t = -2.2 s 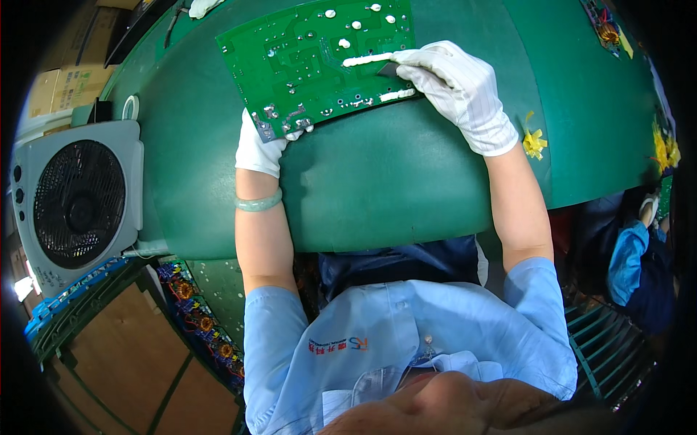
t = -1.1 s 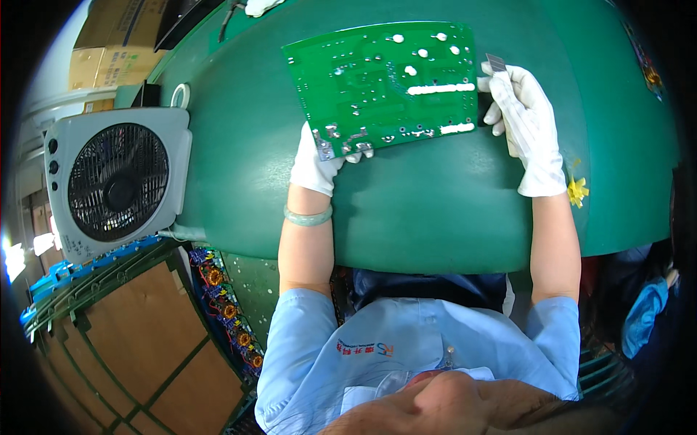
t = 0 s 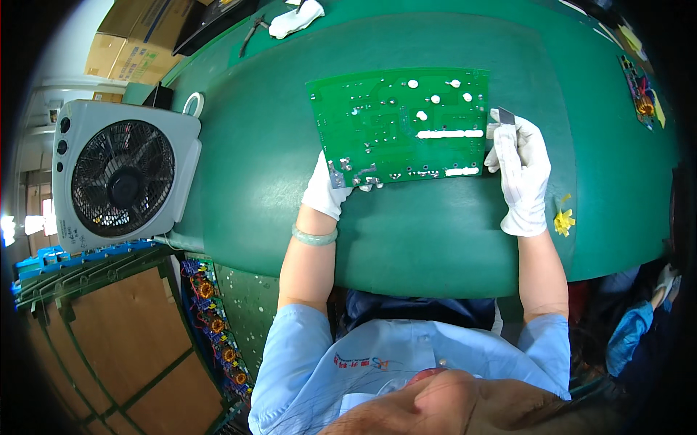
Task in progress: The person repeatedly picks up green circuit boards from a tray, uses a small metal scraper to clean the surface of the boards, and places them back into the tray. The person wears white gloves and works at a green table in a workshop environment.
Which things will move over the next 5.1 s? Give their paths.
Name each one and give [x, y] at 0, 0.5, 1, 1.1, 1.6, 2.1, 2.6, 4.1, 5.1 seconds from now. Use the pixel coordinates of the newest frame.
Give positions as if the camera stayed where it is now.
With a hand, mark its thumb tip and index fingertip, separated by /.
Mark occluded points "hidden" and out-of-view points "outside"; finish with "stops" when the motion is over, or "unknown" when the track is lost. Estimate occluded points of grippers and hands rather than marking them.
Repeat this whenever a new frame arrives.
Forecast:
green circuit board with coil and capacitors: [400, 125] [396, 124] [392, 130] [391, 132] [405, 146] [406, 148] [403, 151] [419, 145] [421, 142]
small metal scraper blade: [506, 123] [508, 127] [501, 125] [496, 125] [485, 133] [471, 140] [470, 140] [538, 113] [541, 111]
left hand: [341, 130]/[367, 136] [335, 137]/[357, 133] [328, 131]/[348, 122] [328, 132]/[349, 124] [346, 139]/[366, 140] [341, 142]/[364, 145] [342, 143]/[364, 140] [348, 133]/[375, 144] [357, 131]/[378, 135]
right hand: [500, 132]/[498, 116] [501, 136]/[499, 117] [495, 136]/[491, 120] [494, 135]/[493, 119] [489, 143]/[489, 116] [478, 152]/[485, 136] [478, 153]/[485, 136] [527, 102]/[503, 108] [526, 103]/[504, 107]

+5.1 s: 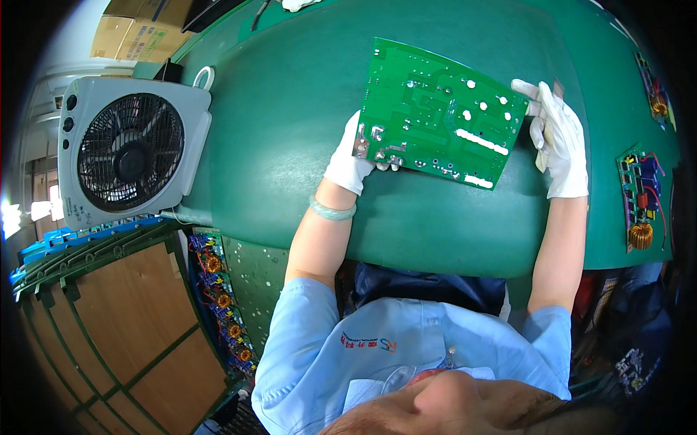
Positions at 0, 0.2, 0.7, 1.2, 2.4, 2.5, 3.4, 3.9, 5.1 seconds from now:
green circuit board with coil and capacitors: [438, 114] [437, 110] [417, 87] [425, 89] [195, 312] [201, 364] [272, 374] [285, 410] [279, 412]
left hand: [373, 101]/[394, 107] [373, 101]/[399, 97] [364, 95]/[391, 84] [373, 96]/[398, 90] [216, 273]/[220, 265] [220, 313]/[225, 315] [294, 317]/[284, 324] [290, 359]/[286, 368] [298, 374]/[295, 383]
right hand: [544, 84]/[522, 87] [546, 81]/[530, 77] [433, 165]/[425, 141] [434, 162]/[429, 145] [468, 120]/[471, 105] [466, 119]/[467, 107] [469, 121]/[475, 110] [469, 121]/[476, 108] [528, 126]/[514, 96]

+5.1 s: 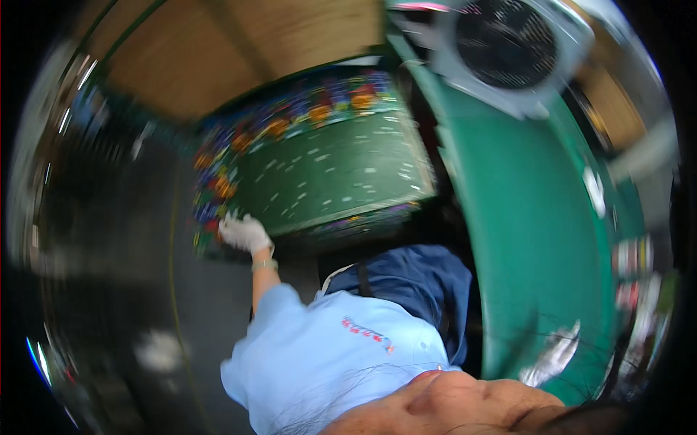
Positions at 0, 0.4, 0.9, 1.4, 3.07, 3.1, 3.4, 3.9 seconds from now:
green circuit board with coil and capacitors: [529, 433] [529, 433] [529, 433] [524, 434] [554, 292] [554, 293] [566, 301] [561, 299]
small metal scraper blade: hidden [529, 396] outside hidden hidden hidden hidden [571, 339]
left hand: [246, 216]/[231, 215] [482, 149]/[481, 126] [454, 412]/[482, 412] [557, 319]/[559, 321] [567, 289]/[586, 277] [569, 291]/[586, 278] [564, 287]/[564, 291] [561, 280]/[566, 290]
right hand: [573, 334]/[578, 324] [528, 387]/[538, 382] [500, 434]/[509, 430] outside [570, 305]/[568, 304] [571, 306]/[569, 304] [570, 321]/[564, 314] [568, 334]/[559, 332]

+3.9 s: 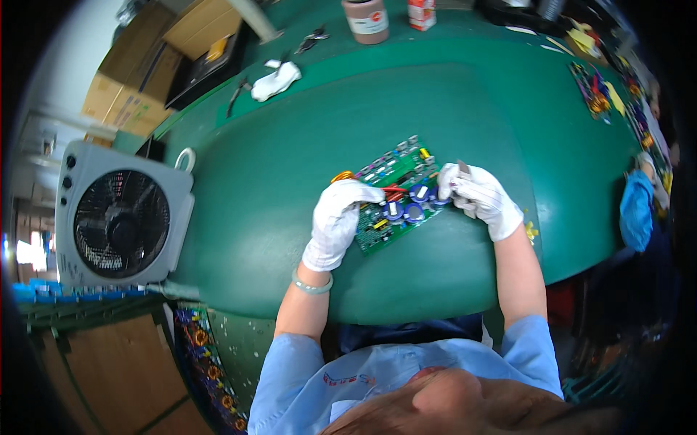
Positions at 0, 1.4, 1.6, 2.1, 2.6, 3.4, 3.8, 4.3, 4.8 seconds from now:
green circuit board with coil and capacitors: [394, 196] [417, 251] [423, 257] [426, 258] [427, 259] [432, 260] [427, 261] [411, 251] [413, 227]
small metal scraper blade: [465, 171] hidden [427, 201] [415, 200] [433, 205] hidden hidden [458, 201] [484, 184]
left hand: [362, 200]/[375, 199] [399, 242]/[393, 203] [404, 249]/[397, 207] [402, 249]/[399, 207] [394, 245]/[396, 206] [395, 251]/[392, 210] [394, 243]/[387, 205] [388, 236]/[385, 204] [379, 218]/[368, 187]
right hand: [454, 182]/[448, 193] [444, 171]/[444, 170] [419, 222]/[435, 211] [412, 218]/[438, 210] [443, 215]/[454, 211] [447, 225]/[456, 216] [439, 235]/[453, 223] [452, 231]/[461, 220] [455, 191]/[449, 172]

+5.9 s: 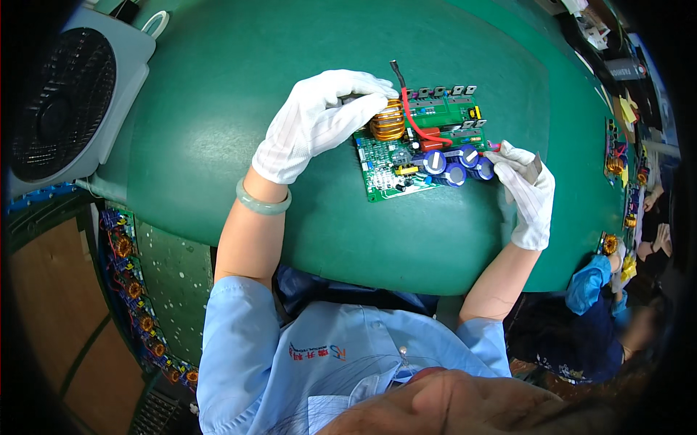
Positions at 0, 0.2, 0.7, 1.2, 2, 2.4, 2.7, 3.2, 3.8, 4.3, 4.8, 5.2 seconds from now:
green circuit board with coil and capacitors: [423, 144] [423, 144] [422, 144] [423, 143] [429, 146] [425, 112] [425, 109] [429, 111] [425, 114] [427, 116] [428, 119] [427, 125]
small metal scraper blade: [533, 170] [532, 169] [530, 168] [530, 166] [559, 158] [541, 151] stops
left hand: [377, 104]/[380, 95] [376, 105]/[382, 97] [372, 94]/[377, 94] [370, 95]/[378, 91] [385, 138]/[408, 117] [355, 97]/[380, 100] [370, 139]/[379, 111] [364, 110]/[383, 112] [361, 103]/[383, 108] [368, 107]/[384, 110] [371, 110]/[390, 113] [368, 113]/[384, 114]
right hand: [498, 166]/[501, 146] [497, 165]/[501, 149] [495, 164]/[499, 148] [494, 163]/[497, 147] [539, 139]/[534, 125] [529, 138]/[508, 123] [521, 141]/[502, 123] [523, 140]/[505, 126] [522, 138]/[505, 126] [518, 138]/[505, 129] [515, 140]/[508, 136] [516, 144]/[510, 141]

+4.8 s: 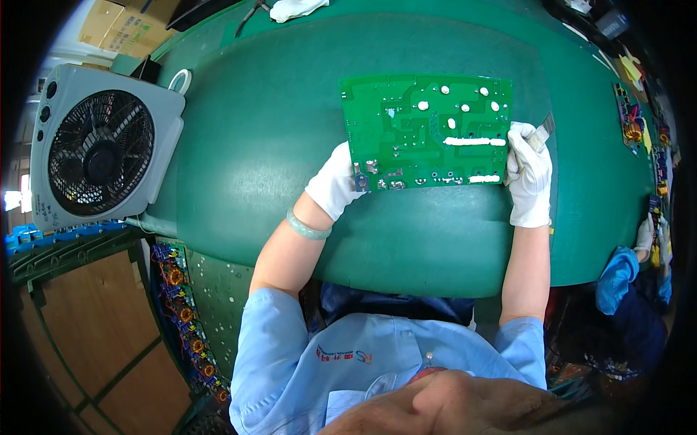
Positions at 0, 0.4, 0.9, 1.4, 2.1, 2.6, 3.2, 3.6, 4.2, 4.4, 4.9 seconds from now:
left hand: [376, 134]/[394, 133] [374, 137]/[390, 135] [375, 135]/[392, 135] [366, 135]/[387, 133] [362, 147]/[377, 141] [361, 146]/[378, 140] [381, 172]/[381, 136] [383, 173]/[383, 137] [370, 138]/[391, 137] [373, 135]/[392, 136] [378, 130]/[397, 132]

